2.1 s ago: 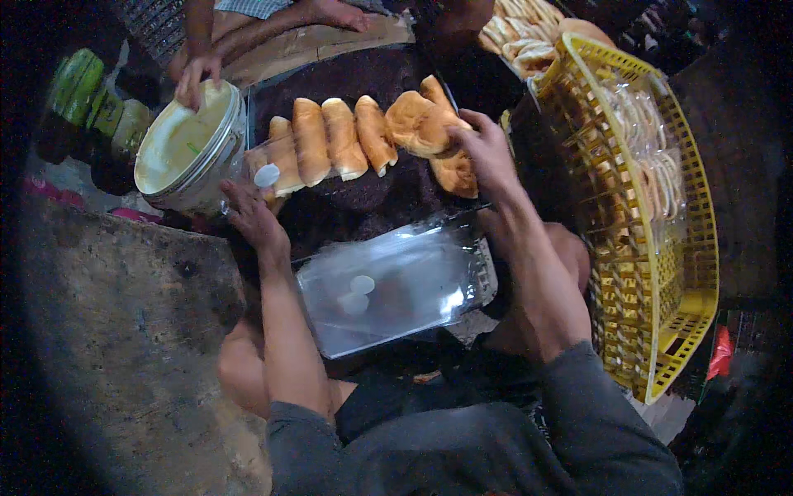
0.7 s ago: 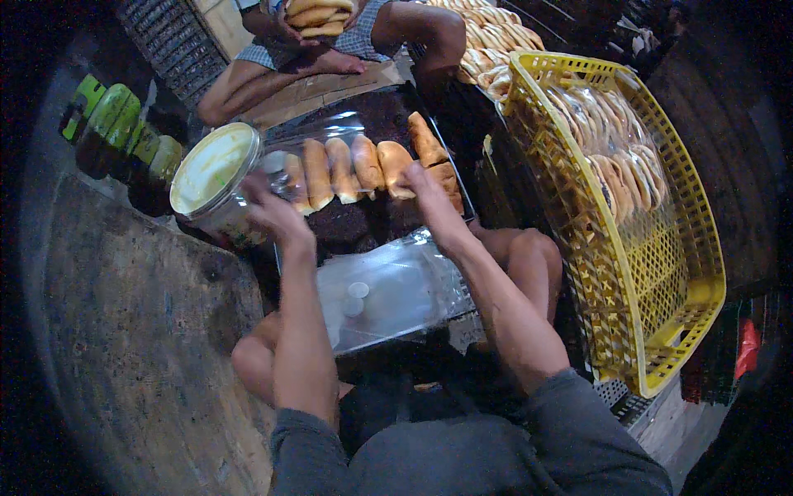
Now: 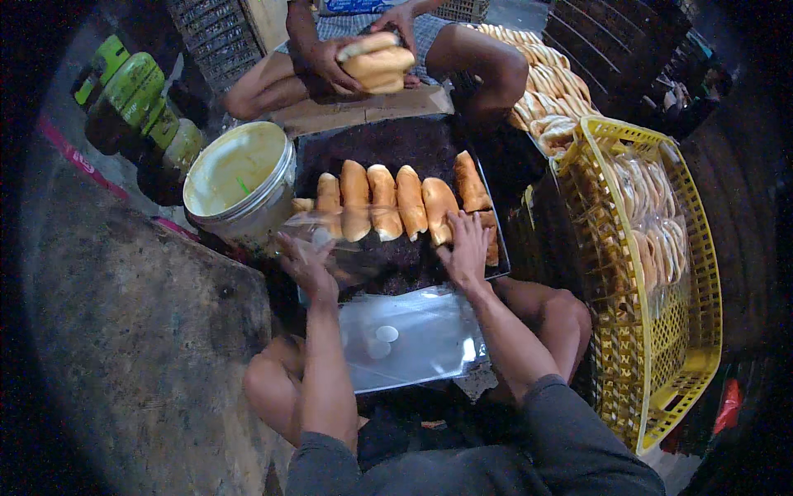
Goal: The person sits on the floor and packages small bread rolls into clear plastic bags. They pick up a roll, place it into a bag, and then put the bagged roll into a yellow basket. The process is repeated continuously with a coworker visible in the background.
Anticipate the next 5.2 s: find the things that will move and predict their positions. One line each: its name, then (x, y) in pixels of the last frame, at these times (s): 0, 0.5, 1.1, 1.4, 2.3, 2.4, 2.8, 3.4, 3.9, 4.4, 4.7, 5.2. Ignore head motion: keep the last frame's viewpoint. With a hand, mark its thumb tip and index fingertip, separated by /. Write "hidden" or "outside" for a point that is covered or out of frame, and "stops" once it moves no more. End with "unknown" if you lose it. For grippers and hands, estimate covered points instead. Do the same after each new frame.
golden filled bread roll: (439, 207) (471, 226) (477, 225) (398, 239) (684, 248) stops
golden filled bread roll: (410, 201) (410, 201) (410, 201) (410, 201) (410, 201) (410, 201) (410, 201) (410, 201) (446, 214) (425, 245) (361, 243) (665, 275)
clear plastic bag with round sticker: (337, 238) (360, 212) (400, 218) (388, 229) (683, 250) stops
clear plastic bag with round sticker: hidden hidden hidden hidden (423, 334) (412, 342) (372, 256) (343, 239) (335, 228) (407, 245) (359, 245) (663, 272)
left hand: (281, 238)/(292, 227) (280, 217)/(299, 213) (287, 250)/(313, 223) (335, 271)/(355, 244) (430, 351)/(404, 357) (415, 335)/(396, 353) (321, 254)/(349, 245) (286, 244)/(300, 237) (277, 241)/(291, 227) (362, 254)/(371, 230) (329, 271)/(356, 241) (434, 339)/(405, 338)
right hand: (439, 244)/(456, 215) (520, 203)/(505, 179) (555, 236)/(538, 198) (453, 277)/(463, 232) (693, 193)/(701, 172) (607, 146)/(607, 111) (441, 252)/(436, 238) (434, 233)/(451, 220) (475, 215)/(474, 200) (466, 243)/(465, 220) (433, 302)/(436, 286) (669, 304)/(684, 265)

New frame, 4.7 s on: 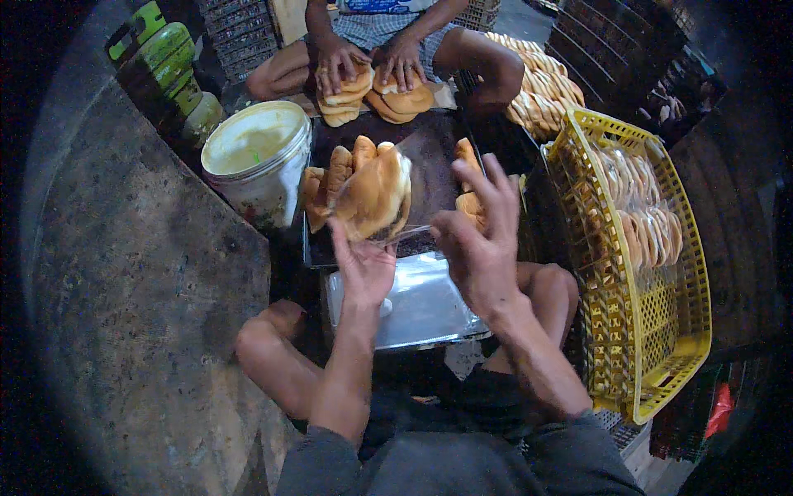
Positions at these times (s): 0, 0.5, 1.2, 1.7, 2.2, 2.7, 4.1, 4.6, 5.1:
golden filled bread roll: (372, 196) (641, 223) (626, 321) stops
golden filled bread roll: (387, 151) (387, 151) (387, 151) (387, 151) (393, 170) (460, 216) (632, 315) stops
clear plastic bag with round sticker: (369, 198) (640, 223) (626, 321) stops
clear plastic bag with round sticker: hidden (412, 299) (419, 287) (427, 208) (286, 210) (411, 210) (628, 306) stops
clear plastic bag with round sticker: hidden hidden hidden hidden hidden hidden (421, 303) (417, 191) (412, 193)
left hand: (341, 218)/(366, 198) (430, 303)/(402, 302) (430, 282)/(401, 287) (370, 197)/(375, 205) (255, 227)/(276, 225) (318, 202)/(343, 193) (429, 301)/(406, 308) (371, 209)/(389, 218) (340, 161)/(346, 158)
right hand: (434, 237)/(439, 217) (649, 254)/(659, 217) (471, 273)/(486, 243) (479, 232)/(474, 233) (394, 196)/(411, 180) (508, 189)/(501, 173) (626, 309)/(643, 289) (464, 206)/(462, 209) (504, 207)/(489, 222)

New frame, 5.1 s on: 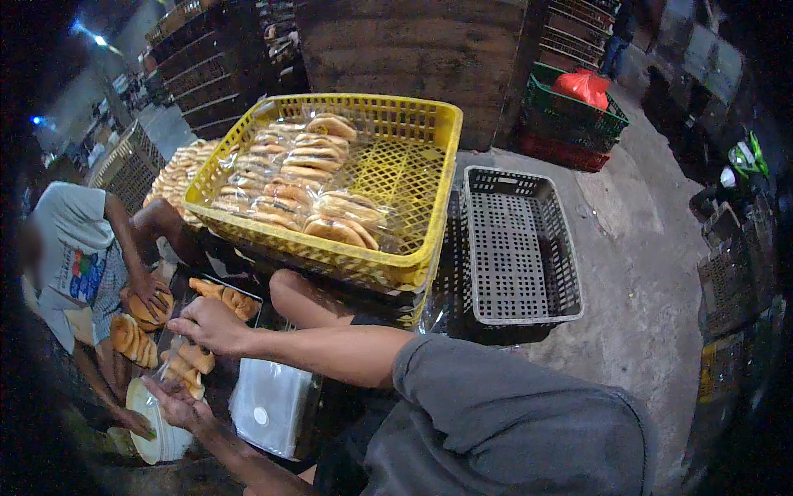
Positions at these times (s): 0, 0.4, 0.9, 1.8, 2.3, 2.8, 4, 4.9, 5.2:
golden filled bread roll: hidden hidden (142, 305) (142, 305) (142, 305) (162, 352) (146, 360) hidden hidden
clear plastic bag with round sticker: (174, 360) (125, 370) (143, 357) (181, 362) (194, 401) (191, 404) (167, 371) hidden hidden
clear plastic bag with round sticker: hidden hidden hidden hidden hidden hidden hidden (266, 384) (197, 374)
left hand: (152, 383)/(156, 377) (96, 409)/(110, 391) (126, 400)/(146, 390) (146, 401)/(159, 391) (173, 430)/(180, 416) (184, 445)/(201, 437) (182, 400)/(182, 381) (269, 383)/(267, 393) (206, 385)/(234, 371)
right hand: (172, 326)/(191, 330) (128, 326)/(152, 320) (167, 317)/(182, 315) (196, 317)/(209, 311) (208, 335)/(213, 321) (213, 368)/(207, 326) (190, 372)/(162, 343) (216, 253)/(221, 227) (204, 357)/(201, 352)

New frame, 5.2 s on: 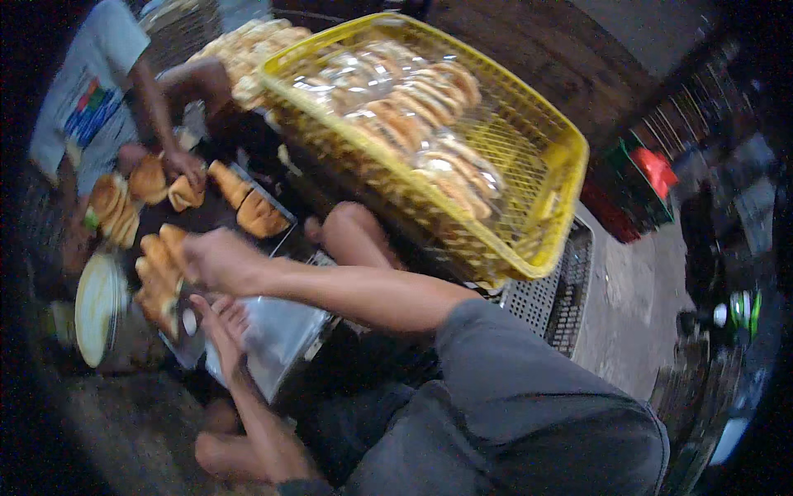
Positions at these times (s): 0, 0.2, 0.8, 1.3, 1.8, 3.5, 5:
golden filled bread roll: (186, 192) (186, 192) (196, 234) (222, 233) (203, 258) (449, 146) hidden
golden filled bread roll: hidden hidden hidden hidden (103, 183) (103, 183) (200, 232)
clear plastic bag with round sticker: (192, 298) (202, 267) (160, 316) (171, 277) (193, 266) (449, 146) hidden
clear plastic bag with round sticker: hidden hidden hidden hidden hidden (279, 308) (174, 302)
left hand: (191, 305)/(229, 295) (177, 302)/(189, 288) (145, 347)/(157, 337) (141, 316)/(156, 301) (192, 293)/(188, 278) (289, 321)/(270, 331) (142, 347)/(151, 335)
right hand: (204, 274)/(202, 264) (243, 260)/(245, 260) (218, 261)/(210, 224) (238, 195)/(233, 176) (227, 236)/(231, 207) (269, 285)/(266, 245) (225, 231)/(226, 210)

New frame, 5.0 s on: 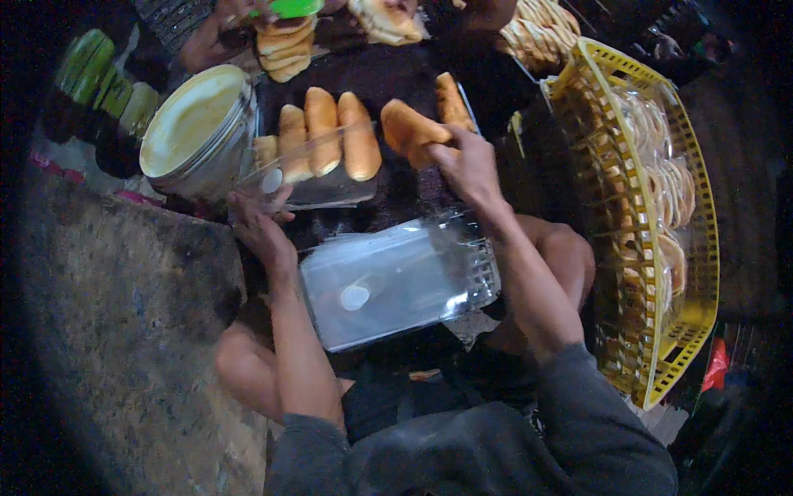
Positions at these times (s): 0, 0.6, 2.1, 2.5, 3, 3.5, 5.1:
golden filled bread roll: (413, 133) (368, 166) hidden hidden hidden hidden hidden
golden filled bread roll: (387, 20) (387, 20) (387, 20) (394, 126) (467, 152) (435, 162) hidden
clear plastic bag with round sticker: (310, 171) (367, 170) hidden hidden hidden hidden hidden
clear plastic bag with round sticker: hidden hidden (437, 178) (299, 163) (347, 157) (411, 166) hidden
left hand: (234, 195)/(251, 183) (296, 198)/(332, 161) (359, 156)/(376, 160) (255, 173)/(271, 170) (262, 174)/(284, 155) (308, 174)/(348, 134) (420, 252)/(398, 266)
right hand: (434, 151)/(444, 128) (442, 217)/(455, 170) (481, 193)/(475, 191) (393, 162)/(419, 131) (530, 139)/(508, 112) (515, 158)/(497, 127) (516, 195)/(532, 147)

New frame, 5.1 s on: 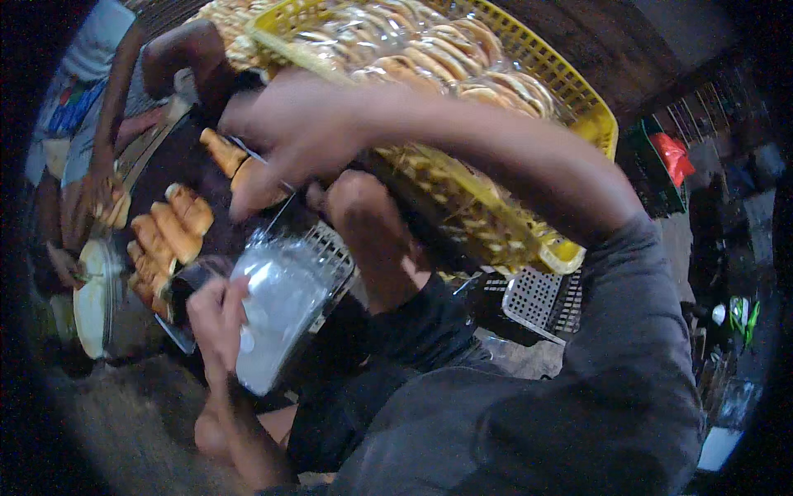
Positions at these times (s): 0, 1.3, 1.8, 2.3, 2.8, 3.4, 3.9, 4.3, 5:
golden filled bread roll: (190, 208) (225, 187) (238, 190) (231, 202) (165, 239) (604, 148) (535, 170) (531, 186) (531, 186)
clear plastic bag with round sticker: (266, 298) (172, 224) (180, 210) (204, 217) (164, 241) (604, 148) (535, 170) (531, 186) (531, 186)
clear plastic bag with round sticker: hidden hidden hidden hidden hidden (285, 294) (264, 288) (133, 249) (187, 256)
left hand: (240, 281)/(240, 299) (133, 291)/(142, 266) (130, 289)/(151, 261) (127, 277)/(143, 237) (162, 282)/(177, 246) (287, 308)/(265, 315) (265, 312)/(250, 321) (149, 274)/(166, 284) (139, 293)/(154, 277)
right hand: (246, 194)/(253, 141) (243, 128)/(242, 126) (266, 133)/(258, 126) (255, 141)/(254, 132) (215, 285)/(209, 268) (603, 142)/(631, 103) (512, 140)/(554, 120) (136, 243)/(144, 228) (201, 217)/(220, 221)

